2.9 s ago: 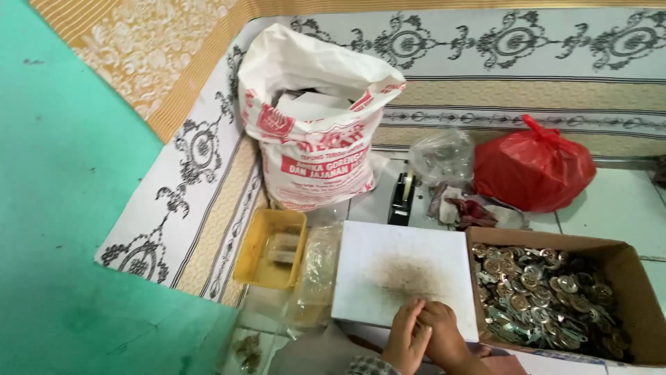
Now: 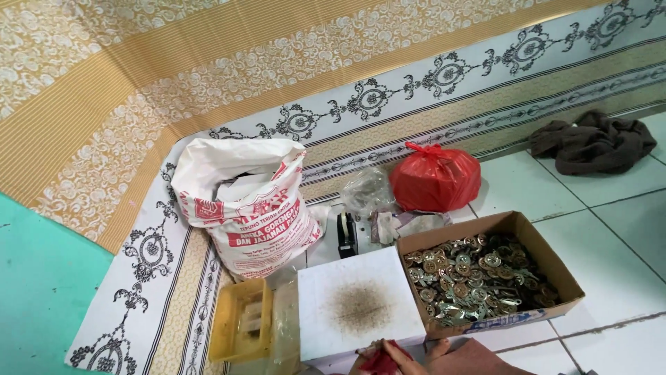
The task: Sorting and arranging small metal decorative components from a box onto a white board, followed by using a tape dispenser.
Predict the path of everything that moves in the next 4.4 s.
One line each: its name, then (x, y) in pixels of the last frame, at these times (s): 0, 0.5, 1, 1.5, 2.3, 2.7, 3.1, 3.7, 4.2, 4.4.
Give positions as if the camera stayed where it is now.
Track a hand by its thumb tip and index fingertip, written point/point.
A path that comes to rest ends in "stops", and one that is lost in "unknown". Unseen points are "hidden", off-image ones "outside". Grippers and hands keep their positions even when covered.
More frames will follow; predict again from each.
dark red cloth: (381, 363) (384, 352) (404, 356) outside (401, 242) (399, 235) stops
right hand: (391, 357)/(382, 343) (397, 362)/(389, 342) (412, 372)/(404, 355) outside (401, 244)/(408, 237) (424, 295)/(421, 287) (453, 351)/(452, 335) (463, 354)/(463, 350) (463, 345)/(464, 346) (463, 339)/(460, 340)

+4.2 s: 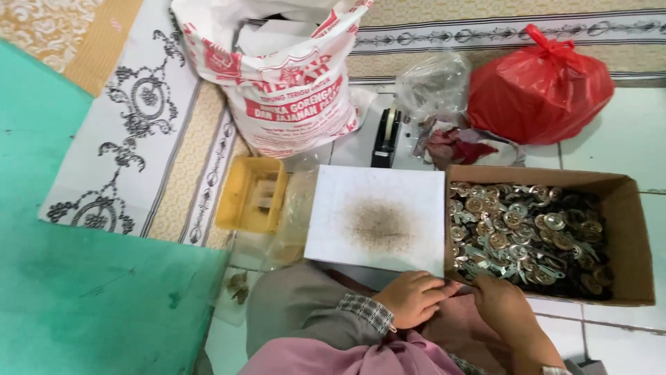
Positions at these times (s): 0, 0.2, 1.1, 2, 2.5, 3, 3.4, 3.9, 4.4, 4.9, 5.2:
round metal ornament: hidden hidden (504, 239) (397, 250) stops
round metal ornament: hidden hidden hidden hidden hidden hidden hidden (426, 237) (394, 237) (400, 237) (400, 237)
left hand: (436, 305)/(449, 293) (460, 283)/(463, 265) (470, 269)/(459, 262) (396, 250)/(392, 244) (447, 248)/(447, 242) (481, 258)/(495, 247) (482, 262)/(497, 248) (421, 265)/(427, 239) (385, 259)/(392, 238) (468, 262)/(477, 247) (487, 256)/(497, 246)
right hand: (481, 290)/(481, 290) (482, 283)/(478, 281) (510, 239)/(509, 240) (404, 251)/(406, 245) (463, 242)/(464, 236) (523, 249)/(519, 236) (515, 248)/(513, 247) (432, 245)/(431, 236) (399, 236)/(403, 228) (500, 240)/(501, 230) (503, 244)/(514, 236)

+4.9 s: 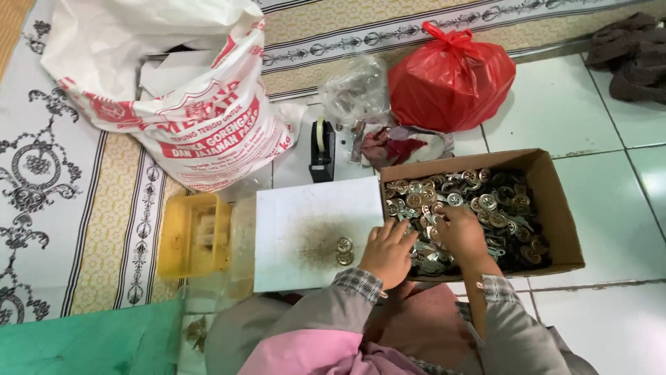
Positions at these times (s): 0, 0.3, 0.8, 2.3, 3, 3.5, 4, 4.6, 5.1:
round metal ornament: hidden hidden hidden hidden hidden hidden (439, 215) (371, 215) (349, 217)
left hand: (407, 251)/(414, 234) (430, 238)/(438, 226) (427, 241)/(437, 225) (369, 235)/(376, 220) (421, 229)/(429, 216) (430, 229)/(426, 228) (405, 233)/(407, 229) (351, 230)/(355, 216) (341, 237)/(344, 218)
right hand: (438, 219)/(437, 210) (444, 221)/(454, 211) (443, 222)/(443, 218) (393, 210)/(397, 207) (448, 212)/(450, 203) (455, 232)/(455, 229) (438, 217)/(441, 213) (377, 217)/(379, 204) (350, 216)/(350, 209)

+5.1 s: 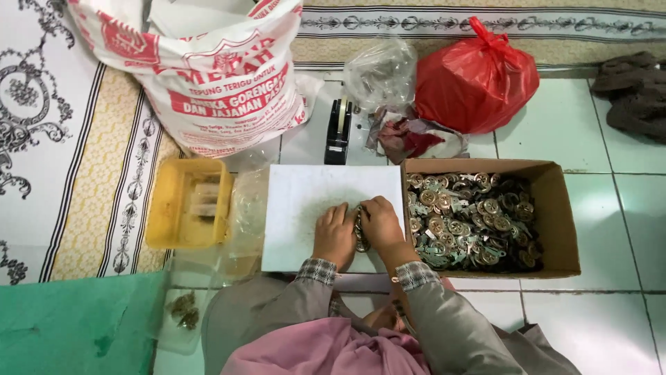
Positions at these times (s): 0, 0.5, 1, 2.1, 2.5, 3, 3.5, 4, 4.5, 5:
round metal ornament: hidden hidden hidden hidden hidden hidden (450, 241) (384, 214) stops
left hand: (350, 230)/(356, 212) (416, 248)/(426, 238) (431, 246)/(427, 250) (361, 207)/(362, 204) (375, 210)/(376, 206) (431, 257)/(428, 257) (439, 256)/(433, 256) (374, 231)/(383, 215) (366, 229)/(378, 216) (392, 231)/(401, 216)
right hand: (362, 211)/(362, 204) (445, 227)/(441, 219) (445, 245)/(439, 245) (371, 210)/(371, 203) (383, 208)/(383, 200) (446, 248)/(446, 237) (452, 247)/(450, 237) (390, 217)/(393, 208) (384, 214)/(386, 203) (422, 215)/(424, 206)

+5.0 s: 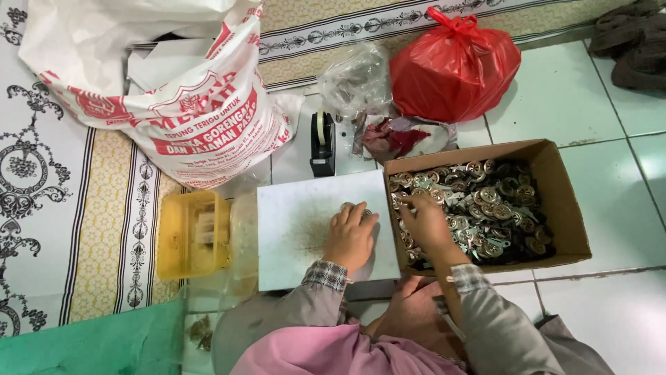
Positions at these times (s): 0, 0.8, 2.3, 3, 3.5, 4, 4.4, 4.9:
round metal ornament: hidden hidden hidden hidden hidden (423, 230) (375, 239) (370, 236)
left hand: (369, 233)/(376, 217) (435, 233)/(440, 223) (424, 249)/(430, 241) (424, 250)/(423, 244) (424, 254)/(419, 249) (413, 248)/(417, 229) (364, 262)/(366, 246) (368, 261)/(367, 242)
right hand: (402, 211)/(404, 201) (451, 222)/(450, 216) (449, 227)/(451, 222) (440, 242)/(444, 233) (441, 244)/(443, 239) (428, 230)/(431, 223) (381, 240)/(382, 233) (375, 238)/(376, 228)

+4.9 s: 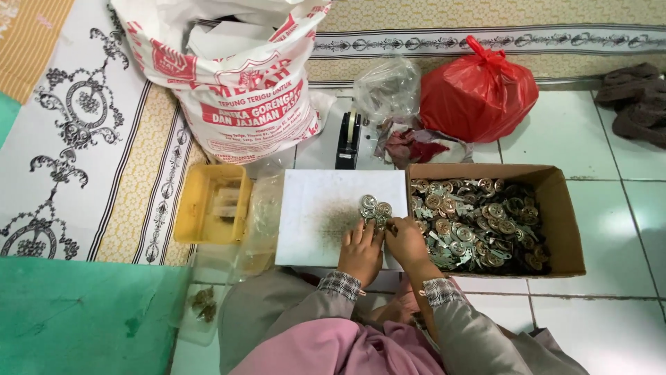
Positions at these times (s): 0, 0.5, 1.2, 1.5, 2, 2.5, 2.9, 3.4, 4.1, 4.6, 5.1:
round metal ornament: hidden hidden hidden (462, 227) (387, 241) stops
round metal ornament: hidden hidden hidden hidden hidden hidden hidden hidden (434, 215) (374, 196) (374, 199)
left hand: (380, 250)/(381, 232) (439, 255)/(443, 247) (450, 238)/(451, 234) (456, 231)/(460, 228) (382, 245)/(384, 237) (374, 255)/(375, 250) (436, 265)/(436, 260) (450, 263)/(443, 262) (427, 244)/(433, 226) (368, 212)/(373, 198) (366, 211)/(367, 201)
right hand: (387, 232)/(389, 223) (468, 237)/(468, 232) (463, 233)/(468, 230) (465, 235)/(466, 233) (395, 244)/(397, 241) (391, 241)/(393, 236) (467, 235)/(466, 231) (462, 255)/(463, 248) (442, 221)/(445, 220) (387, 202)/(389, 197) (393, 202)/(395, 196)

